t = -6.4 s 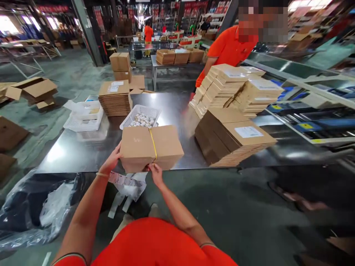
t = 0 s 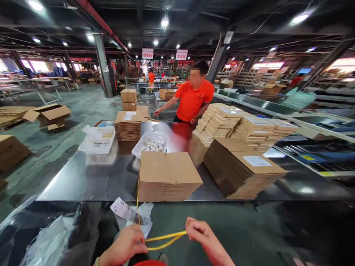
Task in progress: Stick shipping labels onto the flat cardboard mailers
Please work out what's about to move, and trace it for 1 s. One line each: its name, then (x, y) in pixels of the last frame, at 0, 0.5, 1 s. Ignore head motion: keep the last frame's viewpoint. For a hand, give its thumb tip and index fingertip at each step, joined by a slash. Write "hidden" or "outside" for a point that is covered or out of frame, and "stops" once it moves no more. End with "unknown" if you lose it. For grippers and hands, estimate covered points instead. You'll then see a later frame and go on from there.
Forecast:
yellow plastic strap: (160, 240) (171, 233) (169, 242)
right hand: (186, 227)/(194, 243) (196, 220)/(200, 235) (205, 231)/(207, 246)

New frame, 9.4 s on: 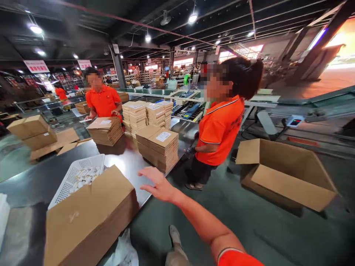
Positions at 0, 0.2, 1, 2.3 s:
right hand: (142, 185)/(139, 170) (163, 151)/(166, 138) (167, 160)/(161, 144) (160, 144)/(158, 140)

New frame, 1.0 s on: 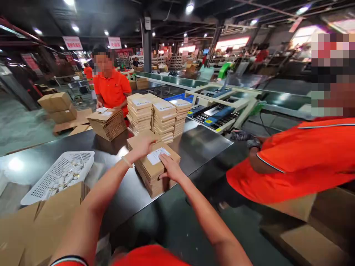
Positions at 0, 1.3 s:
left hand: (152, 142)/(158, 138) (159, 168)/(160, 165)
right hand: (158, 180)/(157, 158) (154, 158)/(156, 152)

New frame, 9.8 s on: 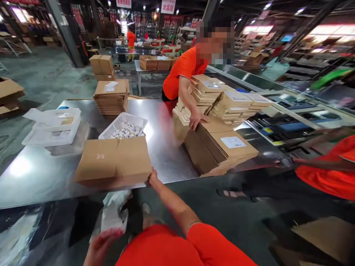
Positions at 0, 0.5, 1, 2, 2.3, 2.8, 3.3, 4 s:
strip of white shipping labels: hidden (125, 204) (123, 205) (130, 209) (125, 194) (119, 190) (116, 187) (119, 202)
single white shipping label: hidden hidden hidden (135, 152) (135, 144) (135, 150) (132, 148) (177, 171)
single flat cardboard mailer: hidden (116, 156) (116, 156) (116, 156) (116, 156) (117, 156) (113, 155) (171, 163)

